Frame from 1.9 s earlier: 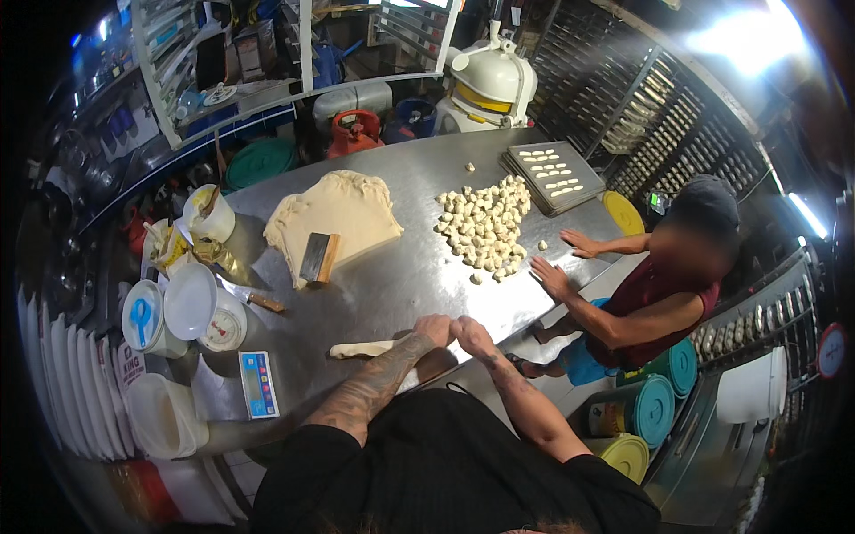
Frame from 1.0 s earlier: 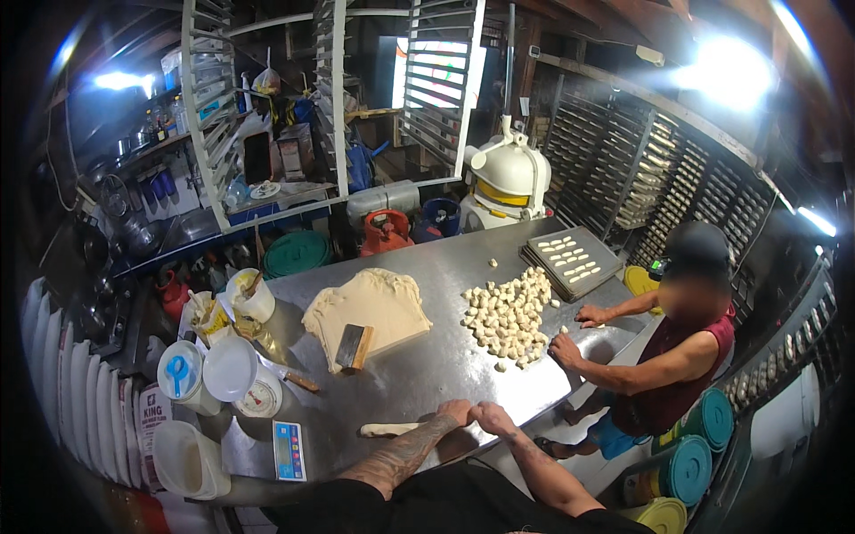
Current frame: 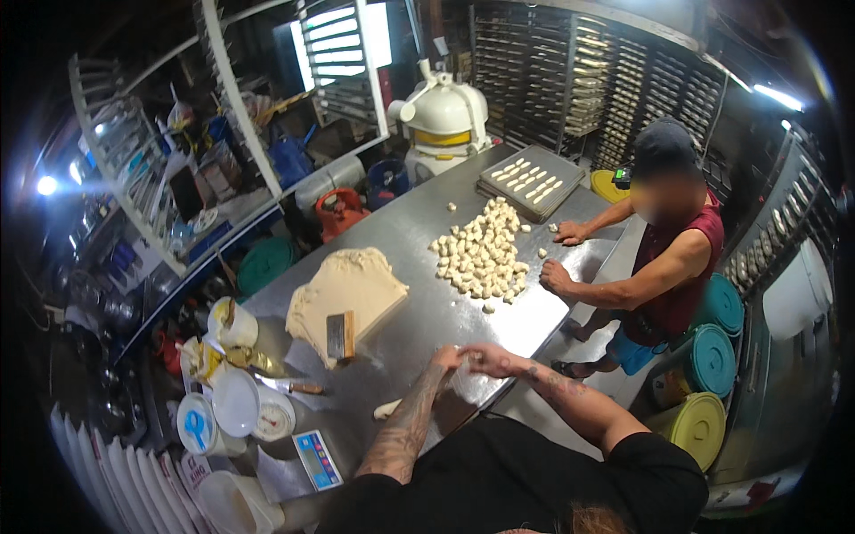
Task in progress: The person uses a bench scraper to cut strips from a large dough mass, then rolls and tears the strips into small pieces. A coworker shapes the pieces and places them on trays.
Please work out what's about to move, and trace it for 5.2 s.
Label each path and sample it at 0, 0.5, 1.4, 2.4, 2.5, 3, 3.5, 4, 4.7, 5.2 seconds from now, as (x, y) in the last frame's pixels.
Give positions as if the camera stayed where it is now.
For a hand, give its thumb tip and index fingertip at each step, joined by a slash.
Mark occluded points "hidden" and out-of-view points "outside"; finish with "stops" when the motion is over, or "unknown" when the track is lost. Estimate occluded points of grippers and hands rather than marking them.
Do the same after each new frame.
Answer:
left hand: (466, 349)/(458, 355) (459, 370)/(458, 365) (460, 379)/(458, 368) (459, 378)/(454, 376) (459, 375)/(453, 374) (460, 371)/(459, 357) (458, 370)/(456, 368) (452, 381)/(448, 368) (456, 378)/(452, 359) (451, 371)/(446, 374)
right hand: (469, 365)/(464, 360) (459, 362)/(468, 362) (456, 369)/(466, 368) (452, 360)/(463, 365) (452, 369)/(461, 372) (460, 363)/(466, 358) (458, 380)/(454, 380) (450, 371)/(460, 372) (460, 358)/(461, 350) (445, 387)/(452, 392)

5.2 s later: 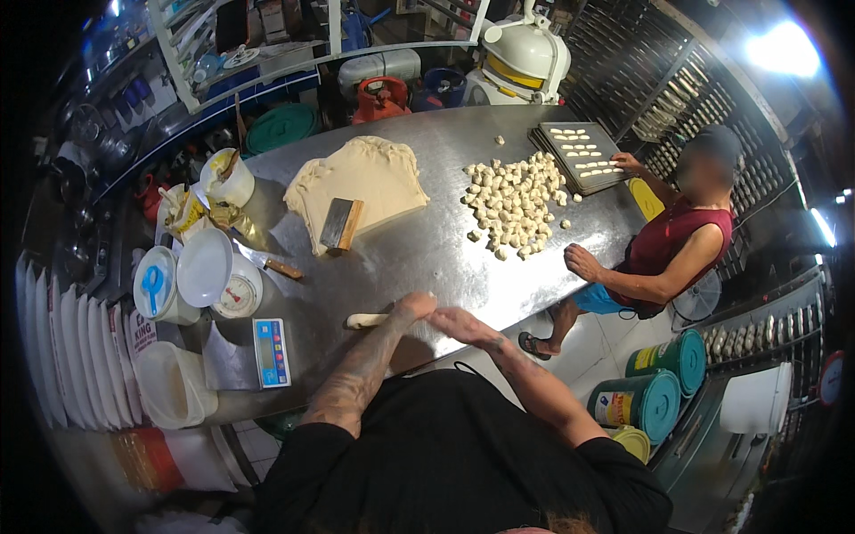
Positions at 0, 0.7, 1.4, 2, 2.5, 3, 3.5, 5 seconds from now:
long dough strip: (381, 319) (388, 318) (390, 314) (389, 311) (398, 312) (399, 320) hidden hidden
left hand: (437, 302)/(429, 302) (433, 314)/(431, 310) (430, 307)/(431, 293) (448, 296)/(440, 279) (445, 299)/(436, 300) (441, 301)/(443, 279) (438, 295)/(428, 292) (457, 317)/(455, 313)
right hand: (429, 317)/(432, 325) (430, 295)/(438, 296) (433, 303)/(439, 303) (453, 259)/(451, 245) (437, 292)/(444, 298) (443, 298)/(446, 294) (436, 317)/(438, 319) (458, 298)/(465, 307)

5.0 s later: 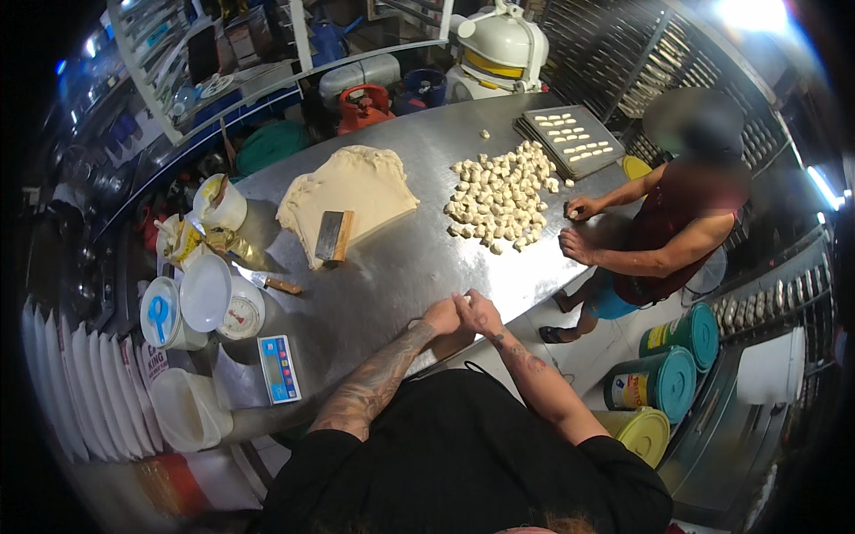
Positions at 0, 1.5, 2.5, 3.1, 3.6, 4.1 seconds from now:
left hand: (459, 316)/(457, 312) (457, 311)/(461, 299) (457, 314)/(459, 306) (448, 301)/(443, 293) (459, 311)/(458, 306) (464, 293)/(461, 287)
right hand: (457, 297)/(466, 306) (460, 303)/(468, 302) (457, 303)/(464, 299) (462, 280)/(458, 263) (464, 293)/(469, 300) (480, 282)/(474, 275)

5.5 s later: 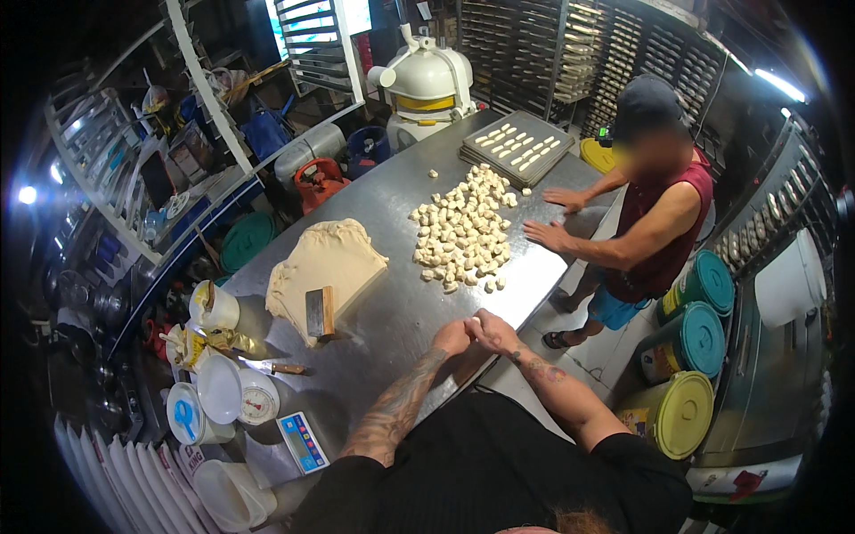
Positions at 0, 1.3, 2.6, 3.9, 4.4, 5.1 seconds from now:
bench scraper with wooden handle: (319, 312) (319, 312) (323, 299) (361, 244) (345, 254) (345, 254)
long dough strip: hidden hidden hidden (344, 304) (359, 311) (404, 373)
left hand: (472, 333)/(470, 326) (435, 319)/(428, 325) (330, 336)/(312, 343) (326, 336)/(312, 344) (350, 350)/(343, 349) (389, 393)/(373, 383)
right hand: (468, 323)/(475, 323) (440, 347)/(444, 349) (327, 300)/(330, 295) (373, 236)/(376, 218) (398, 303)/(396, 288) (438, 372)/(437, 352)

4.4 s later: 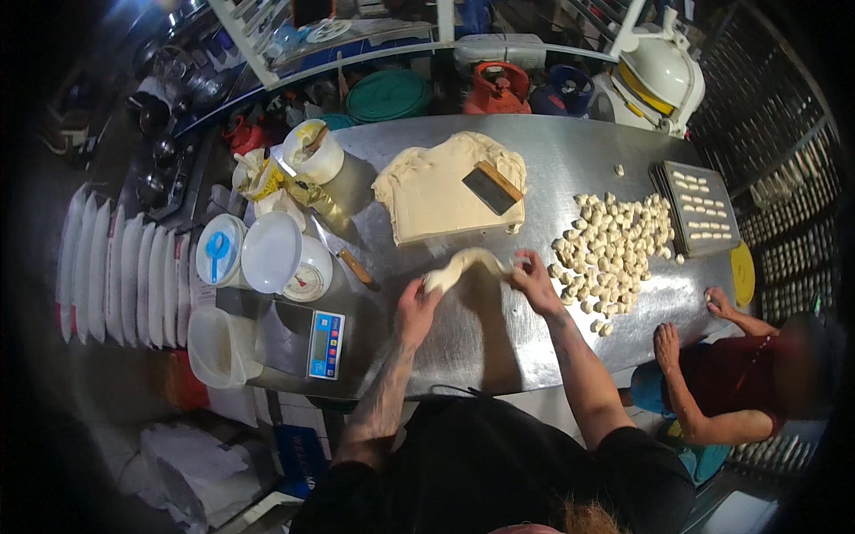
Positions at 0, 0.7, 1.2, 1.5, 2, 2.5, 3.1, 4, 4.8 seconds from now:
long dough strip: (469, 256) (466, 343) (475, 321) (460, 333) (474, 340) (469, 337) (457, 328) (441, 323) (425, 321)
left hand: (435, 290)/(427, 281) (440, 351)/(432, 330) (455, 316)/(448, 293) (508, 334)/(508, 308) (527, 366)/(530, 347) (530, 366)/(525, 359) (533, 340)/(537, 324) (530, 330)/(533, 320) (529, 327)/(526, 313)
right hand: (512, 277)/(518, 258) (496, 363)/(508, 345) (501, 326)/(524, 306) (512, 334)/(530, 310) (543, 359)/(548, 354) (538, 351)/(540, 357) (573, 328)/(575, 322) (565, 317)/(575, 311) (594, 309)/(600, 296)

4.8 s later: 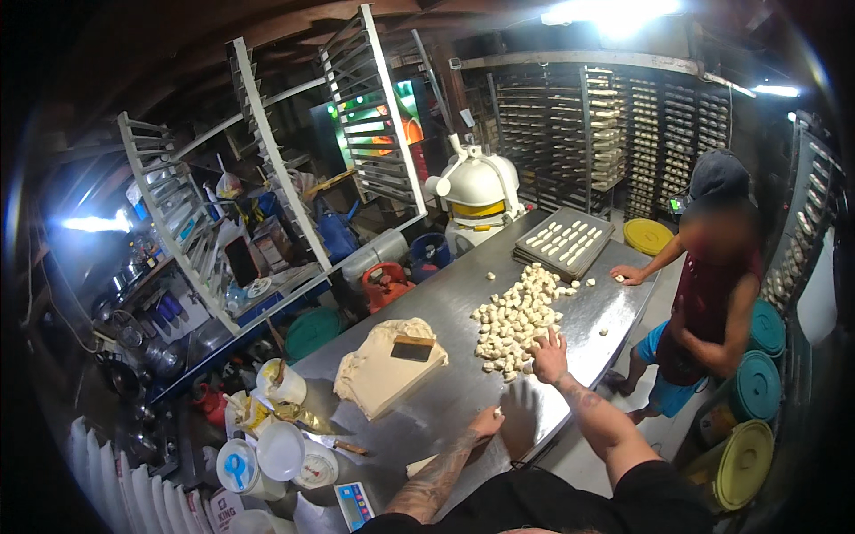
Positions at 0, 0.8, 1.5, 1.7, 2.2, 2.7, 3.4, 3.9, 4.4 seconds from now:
long dough strip: (427, 463) (420, 465) (414, 467) (419, 465) (437, 459) (434, 461) (411, 466) (436, 456) (486, 404)
left hand: (504, 415)/(497, 410) (504, 413)/(496, 416) (493, 414)/(489, 422) (494, 419)/(487, 419) (490, 431)/(485, 430) (492, 426)/(490, 414) (491, 412)/(483, 419) (490, 427)/(489, 420) (495, 407)/(486, 410)
right hand: (528, 364)/(526, 354) (523, 374)/(522, 365) (498, 423)/(491, 420) (526, 366)/(522, 355) (480, 421)/(488, 424) (496, 388)/(500, 383) (502, 407)/(494, 400) (490, 416)/(499, 420) (518, 371)/(517, 364)

